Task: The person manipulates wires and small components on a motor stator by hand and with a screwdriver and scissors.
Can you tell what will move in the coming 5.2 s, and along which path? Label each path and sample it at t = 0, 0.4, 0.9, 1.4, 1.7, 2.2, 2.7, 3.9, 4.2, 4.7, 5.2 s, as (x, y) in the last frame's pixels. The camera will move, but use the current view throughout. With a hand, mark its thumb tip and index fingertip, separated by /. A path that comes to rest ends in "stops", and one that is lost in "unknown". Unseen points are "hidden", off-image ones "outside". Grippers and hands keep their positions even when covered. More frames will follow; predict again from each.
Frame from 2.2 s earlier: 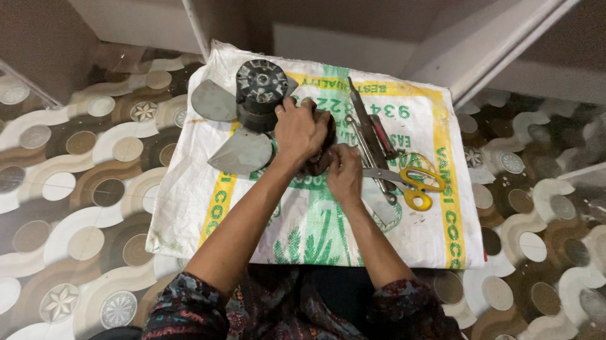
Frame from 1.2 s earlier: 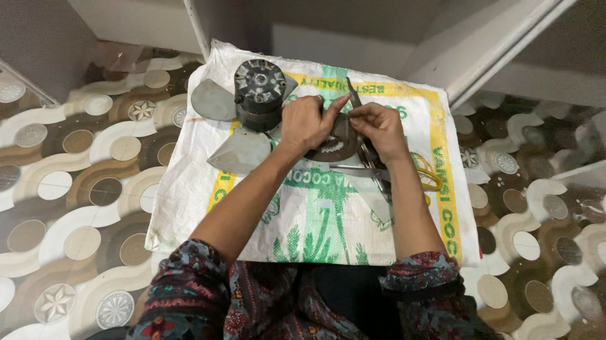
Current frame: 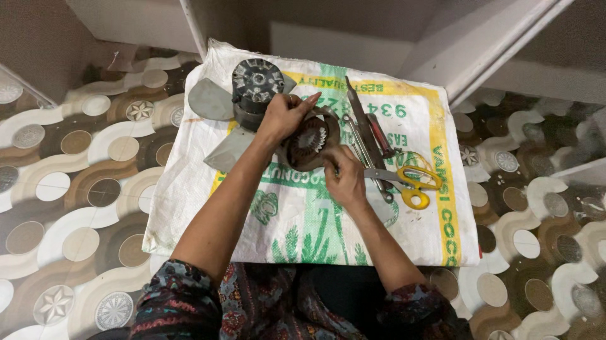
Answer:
thin metal pin: (324, 158) (319, 150) hidden hidden hidden (318, 157) (319, 154) (359, 152) (348, 157) (324, 158) (323, 155)
left hand: (317, 99)/(308, 115) (324, 101)/(313, 108) (331, 108)/(313, 113) (328, 107)/(313, 113) (329, 106)/(313, 113) (330, 108)/(313, 113) (330, 110)/(312, 115) (329, 114)/(310, 110) stops
right hand: (329, 161)/(326, 154) (320, 154)/(321, 155) (319, 153)/(320, 153) (317, 155)/(320, 155) (319, 154)/(320, 155) (319, 161)/(318, 153) (325, 161)/(318, 154) (347, 143)/(358, 138) (347, 155)/(351, 151) (337, 170)/(334, 165) (341, 167)/(332, 165)

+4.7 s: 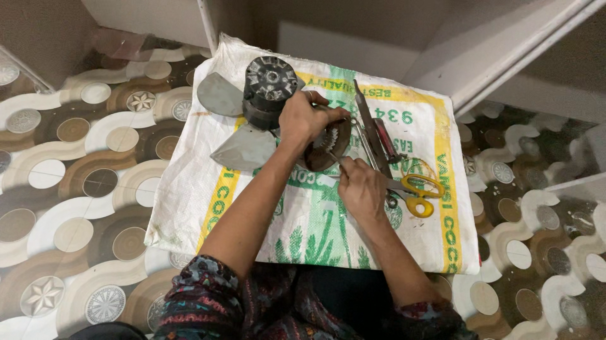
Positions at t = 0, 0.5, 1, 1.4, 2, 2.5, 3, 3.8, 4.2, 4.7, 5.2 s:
left hand: (345, 115)/(324, 108) (347, 118)/(325, 109) (351, 122)/(330, 113) (349, 117)/(329, 111) (349, 117)/(329, 111) (349, 117)/(329, 110) (356, 125)/(336, 112) (353, 121)/(332, 112) stops
right hand: (347, 171)/(345, 166) (351, 168)/(342, 165) (337, 169)/(332, 169) (358, 166)/(353, 160) (360, 168)/(343, 152) (357, 165)/(343, 149) (351, 167)/(343, 155) (337, 161)/(336, 156) (340, 158)/(338, 153) (338, 159)/(336, 154) (352, 166)/(348, 155)

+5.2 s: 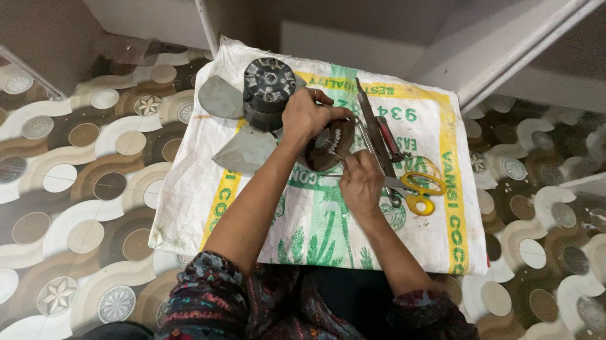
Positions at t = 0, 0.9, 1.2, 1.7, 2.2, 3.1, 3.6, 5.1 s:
right hand: (351, 163)/(347, 151) (342, 164)/(342, 154) (338, 159)/(342, 155) (348, 153)/(347, 147) (345, 150)/(347, 145) (352, 150)/(352, 147) (347, 147)/(351, 143) (359, 147)/(354, 140)

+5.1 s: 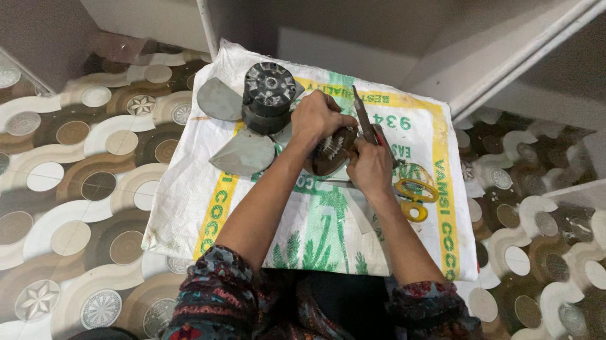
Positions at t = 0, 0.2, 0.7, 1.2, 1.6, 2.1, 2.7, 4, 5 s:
rusty brown motor stator: (333, 148) (333, 148) (331, 149) (331, 150) (334, 146) (323, 151) stops
left hand: (352, 124)/(335, 116) (353, 123)/(335, 117) (353, 125)/(335, 114) (353, 126)/(334, 117) (342, 140)/(327, 107) (342, 134)/(318, 124) (332, 130)/(315, 116) (330, 129)/(314, 114) (335, 136)/(318, 124)
right hand: (357, 154)/(353, 147) (357, 153)/(354, 148) (351, 154)/(350, 145) (348, 153)/(349, 144) (352, 150)/(350, 144) (338, 161)/(338, 158) (344, 159)/(342, 155) (343, 154)/(341, 155) (336, 162)/(338, 153)

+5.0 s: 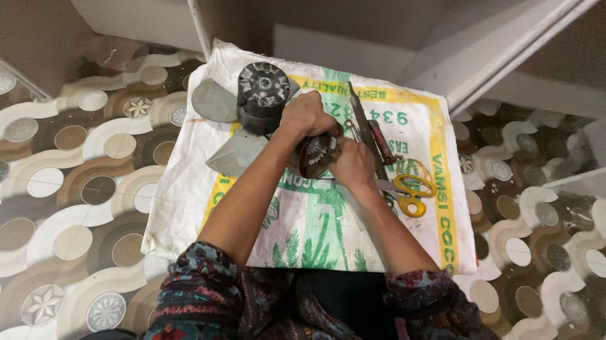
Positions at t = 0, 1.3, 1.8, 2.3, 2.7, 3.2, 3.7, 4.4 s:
rusty brown motor stator: (318, 150) (332, 154) (330, 144) (328, 137) (320, 139) (314, 141) stops
thin metal pin: hidden hidden hidden (332, 164) (326, 161) (322, 158) (318, 159) hidden
left hand: (332, 131)/(315, 119) (328, 97)/(316, 95) (349, 150)/(328, 135) (334, 133)/(326, 108) (320, 128)/(324, 103) (336, 132)/(316, 107) stops
right hand: (335, 157)/(336, 148) (356, 144)/(357, 153) (336, 177)/(335, 180) (338, 169)/(337, 165) (332, 169)/(332, 160) (331, 167)/(330, 160) (328, 166)/(326, 160) (322, 167)/(321, 160)

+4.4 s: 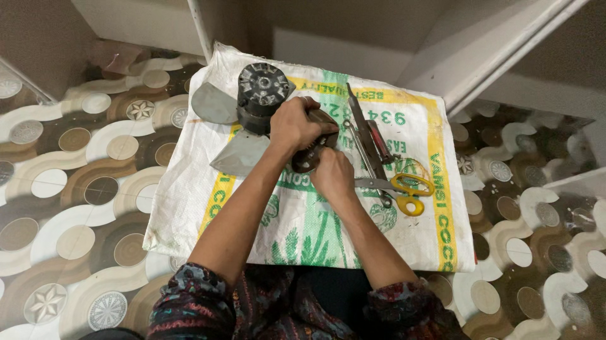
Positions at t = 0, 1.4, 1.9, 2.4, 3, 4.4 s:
right hand: (321, 168)/(320, 161) (330, 167)/(326, 163) (324, 169)/(322, 160) (319, 176)/(318, 172) (333, 164)/(331, 162) (329, 167)/(329, 158)

